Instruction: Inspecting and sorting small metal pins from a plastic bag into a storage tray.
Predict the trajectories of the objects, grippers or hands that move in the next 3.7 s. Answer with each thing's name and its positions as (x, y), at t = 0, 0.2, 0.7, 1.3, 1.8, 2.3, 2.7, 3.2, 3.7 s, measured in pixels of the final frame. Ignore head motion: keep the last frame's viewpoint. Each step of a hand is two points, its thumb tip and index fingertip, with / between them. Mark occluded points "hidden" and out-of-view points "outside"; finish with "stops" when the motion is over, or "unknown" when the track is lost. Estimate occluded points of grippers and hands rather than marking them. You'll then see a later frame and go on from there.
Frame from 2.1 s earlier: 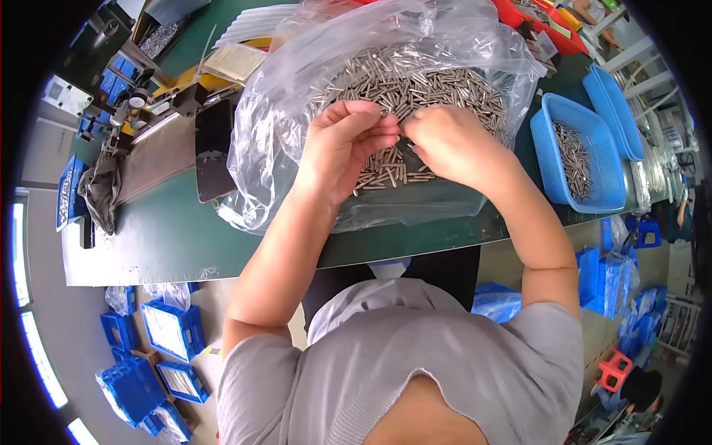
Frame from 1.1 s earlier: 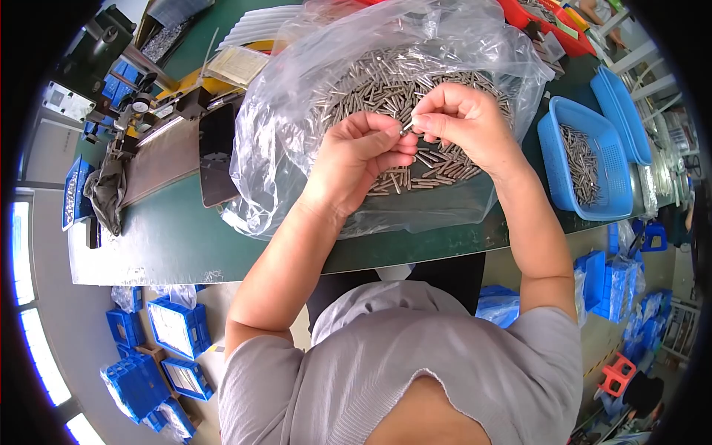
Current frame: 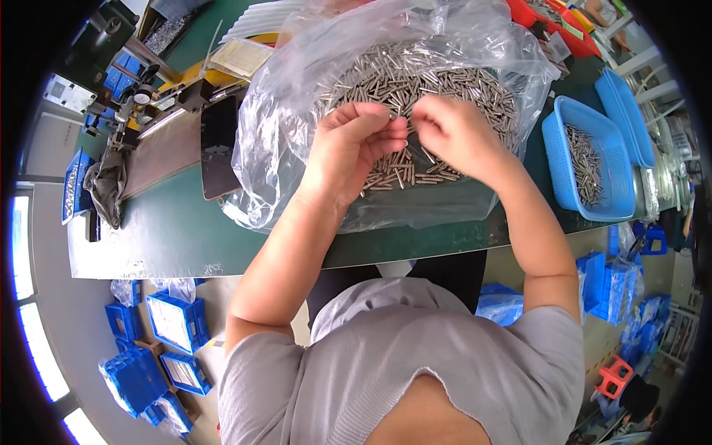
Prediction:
small metal gauge piece: (393, 116) (403, 123) (402, 123) (384, 110) (390, 113) (403, 125) (394, 115) (388, 113) (404, 125)
small metal pin: hidden hidden hidden (409, 129) (410, 113) (407, 119) (456, 91) hidden hidden
left hand: (378, 112)/(387, 111) (389, 119)/(399, 118) (391, 120)/(397, 119) (367, 106)/(374, 104) (376, 109)/(382, 109) (395, 122)/(398, 121) (380, 113)/(388, 113) (374, 109)/(380, 108) (396, 121)/(399, 120)
right hand: (424, 121)/(425, 120) (433, 101)/(423, 102) (416, 114)/(409, 115) (417, 132)/(417, 127) (424, 118)/(423, 113) (417, 111)/(411, 112) (463, 73)/(453, 72) (413, 131)/(417, 130) (424, 102)/(414, 105)

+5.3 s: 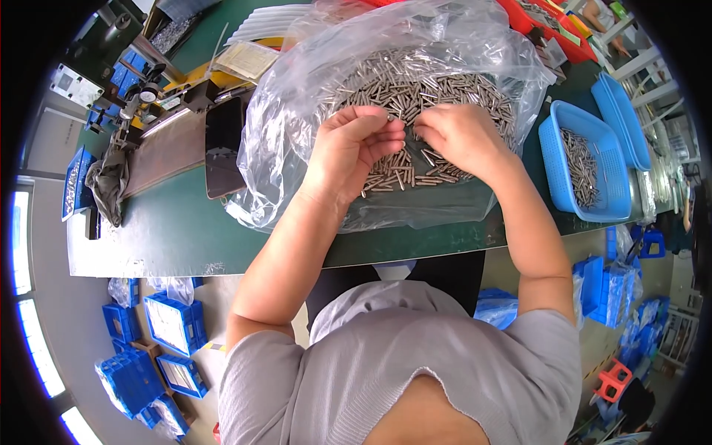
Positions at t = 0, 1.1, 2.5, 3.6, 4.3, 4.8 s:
small metal gauge piece: hidden (405, 128) (405, 121) (377, 113) (373, 102) (375, 108)
right hand: (427, 128)/(432, 126) (426, 102)/(413, 104) (416, 102)/(414, 110) (552, 74)/(550, 80) (455, 120)/(448, 107) (410, 138)/(417, 136)

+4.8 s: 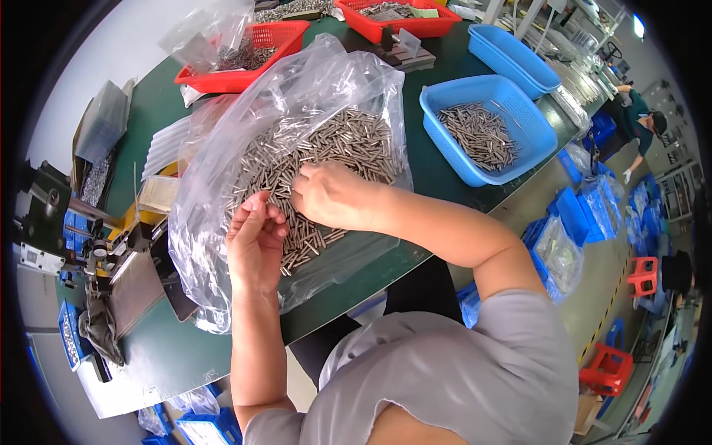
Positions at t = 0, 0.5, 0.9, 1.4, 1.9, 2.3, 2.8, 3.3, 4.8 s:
small metal gauge piece: (264, 198) (273, 202) (279, 206) (282, 204) (278, 205) (283, 206) (287, 203) (282, 206) (274, 201)
left hand: (256, 202)/(265, 194) (265, 204)/(272, 199) (271, 206)/(278, 202) (273, 207)/(280, 203) (270, 207)/(276, 203) (271, 210)/(278, 204) (276, 208)/(285, 200) (272, 210)/(279, 204) (262, 202)/(271, 200)
right hand: (308, 204)/(314, 200) (300, 181)/(300, 174) (289, 187)/(288, 187) (291, 189)/(287, 186) (295, 190)/(291, 184) (293, 191)/(290, 187) (296, 181)/(293, 181) (292, 192)/(288, 187) (326, 203)/(322, 199)

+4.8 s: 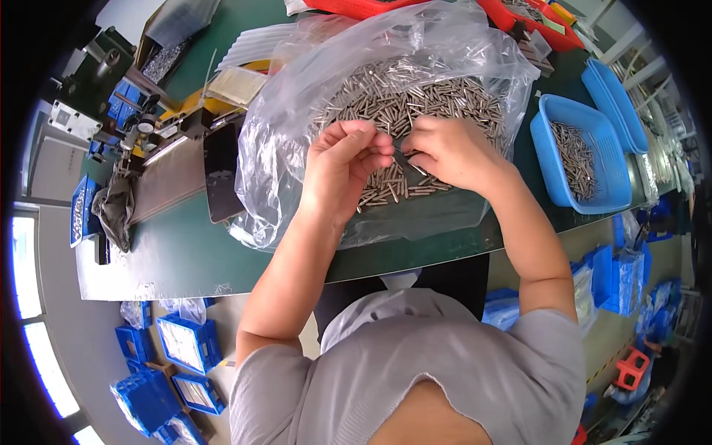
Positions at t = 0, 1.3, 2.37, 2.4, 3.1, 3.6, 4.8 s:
small metal gauge piece: (375, 130) (385, 132) (387, 132) (387, 130) (397, 139) (401, 149) hidden
small metal pin: (409, 154) (460, 96) hidden hidden hidden hidden hidden
left hand: (362, 127)/(372, 128) (373, 131)/(384, 131) (376, 128)/(385, 131) (376, 128)/(385, 132) (384, 135)/(393, 136) (395, 143)/(402, 142) (389, 123)/(389, 123)
right hand: (420, 156)/(417, 150) (467, 74)/(455, 74) (422, 163)/(425, 155) (421, 163)/(425, 156) (416, 133)/(413, 127) (408, 142)/(412, 139) (434, 158)/(429, 145)

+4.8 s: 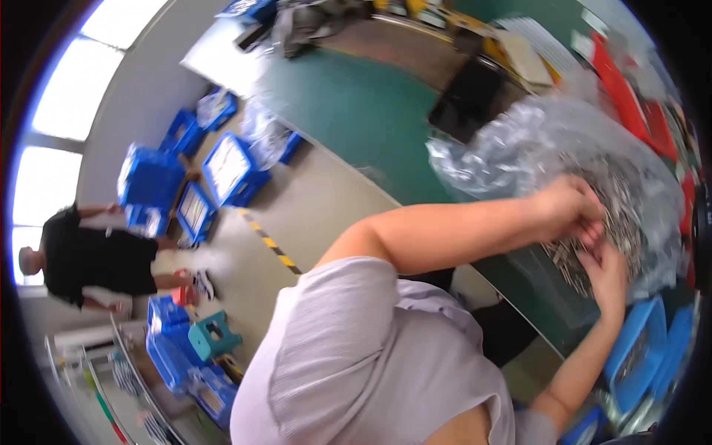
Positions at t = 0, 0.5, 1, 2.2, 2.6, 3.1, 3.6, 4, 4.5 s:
small metal gauge piece: hidden (593, 207) (592, 225) (585, 199) (582, 203) (578, 207) hidden hidden hidden
left hand: (598, 209)/(595, 209) (588, 198)/(593, 206) (590, 214)/(591, 222) (582, 190)/(586, 198) (571, 182)/(577, 186) (578, 198)/(581, 203) (566, 183)/(575, 191) stops
right hand: (584, 255)/(588, 242) (600, 235)/(599, 234) (600, 234)/(601, 229) (606, 225)/(604, 224) (563, 221)/(567, 224) (596, 211)/(594, 209) (590, 198)/(592, 199) (579, 206)/(581, 208) (624, 211)/(620, 215)

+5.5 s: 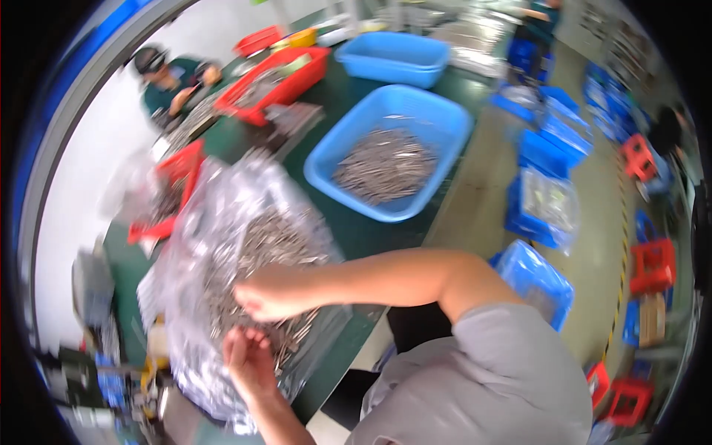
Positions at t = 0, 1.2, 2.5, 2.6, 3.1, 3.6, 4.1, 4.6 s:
small metal gauge piece: hidden (247, 330) (246, 327) (245, 327) (250, 319) (254, 317) (258, 318) (261, 322)
small metal pin: hidden hidden (263, 308) (253, 307) (256, 312) (254, 300) (252, 310) (251, 318)
left hand: (233, 340)/(235, 332) (244, 331)/(248, 326) (238, 331)/(243, 328) (238, 329)/(242, 326) (243, 323)/(247, 319) (248, 324)/(252, 318) (255, 323)/(263, 319) (256, 323)/(264, 322)
right hand: (254, 314)/(255, 307) (243, 262)/(245, 258) (273, 304)/(268, 301) (264, 301)/(255, 300) (261, 308)/(259, 306) (257, 305)/(255, 303) (255, 314)/(248, 301) (253, 317)/(241, 311)

